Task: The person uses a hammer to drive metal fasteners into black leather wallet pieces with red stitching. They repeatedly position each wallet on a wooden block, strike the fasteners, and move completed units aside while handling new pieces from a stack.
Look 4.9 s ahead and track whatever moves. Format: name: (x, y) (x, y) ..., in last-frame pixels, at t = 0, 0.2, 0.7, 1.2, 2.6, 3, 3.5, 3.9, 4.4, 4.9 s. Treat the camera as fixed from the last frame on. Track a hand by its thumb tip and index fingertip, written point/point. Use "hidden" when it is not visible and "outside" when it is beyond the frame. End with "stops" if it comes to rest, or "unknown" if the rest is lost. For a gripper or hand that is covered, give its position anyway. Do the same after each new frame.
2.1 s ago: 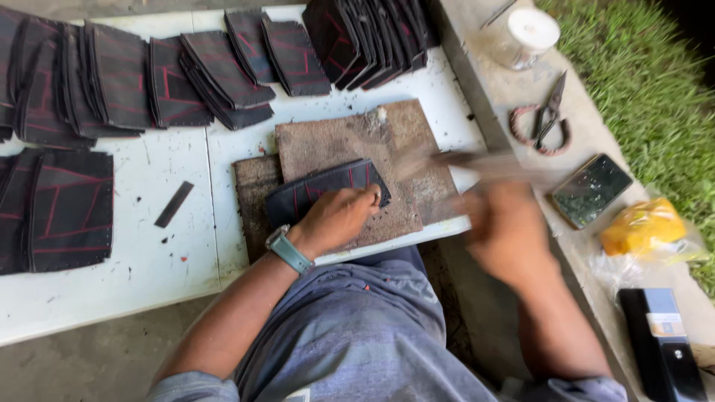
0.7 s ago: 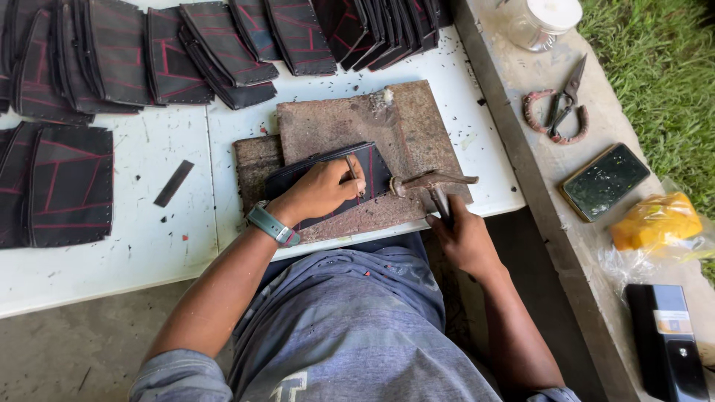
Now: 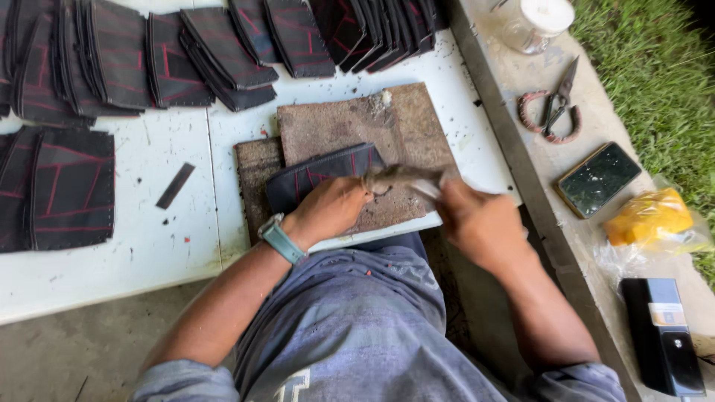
metal claw hammer: (425, 188) (658, 132) (444, 190) (460, 194) (510, 174) (620, 226) (576, 179) (407, 184) (546, 186) (646, 188)
small metal punch: (368, 189) (366, 180) (350, 181) (349, 175) (345, 177) (345, 179) (357, 187) (355, 188) (336, 180) (344, 190)
left hand: (371, 198)/(373, 179) (369, 200)/(362, 191) (362, 192)/(357, 188) (357, 183)/(352, 183) (354, 188)/(346, 187) (354, 193)/(348, 189) (362, 202)/(353, 194) (360, 199)/(360, 187) (346, 191)/(339, 189) (350, 205)/(343, 199)
right hand: (464, 194)/(470, 183) (585, 194)/(577, 201) (440, 216)/(450, 193) (462, 214)/(472, 191) (488, 187)/(511, 191) (573, 200)/(599, 179) (532, 196)/(551, 200) (434, 201)/(442, 189) (506, 194)/(526, 206) (543, 179)/(555, 170)

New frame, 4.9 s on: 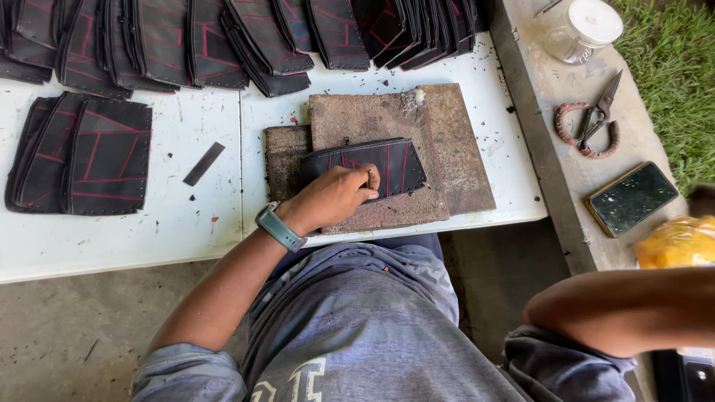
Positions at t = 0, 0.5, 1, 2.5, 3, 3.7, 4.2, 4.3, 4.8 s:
metal claw hammer: (702, 201) (714, 143) (514, 169) (466, 164) (474, 164) (509, 168) stops
black wallet with red stitching: (364, 168) (364, 168) (364, 168) (368, 139) (362, 183) (334, 185) (377, 168) (378, 170) (386, 174)
small metal punch: (370, 179) (366, 179) (358, 171) (307, 124) (327, 151) (358, 155) (380, 158) (391, 176) (384, 177)
left hand: (375, 195)/(368, 188) (373, 190)/(367, 185) (369, 178)/(359, 179) (322, 133)/(332, 129) (324, 148)/(335, 152) (306, 153)/(313, 152) (383, 167)/(379, 161) (395, 185)/(393, 178) (390, 186)/(386, 186)
right hand: (585, 184)/(600, 175) (558, 149)/(565, 152) (498, 182)/(516, 169) (472, 182)/(472, 156) (459, 179)/(476, 143) (420, 155)/(443, 109) (344, 280)/(331, 249) (366, 256)/(358, 233) (371, 229)/(372, 214)

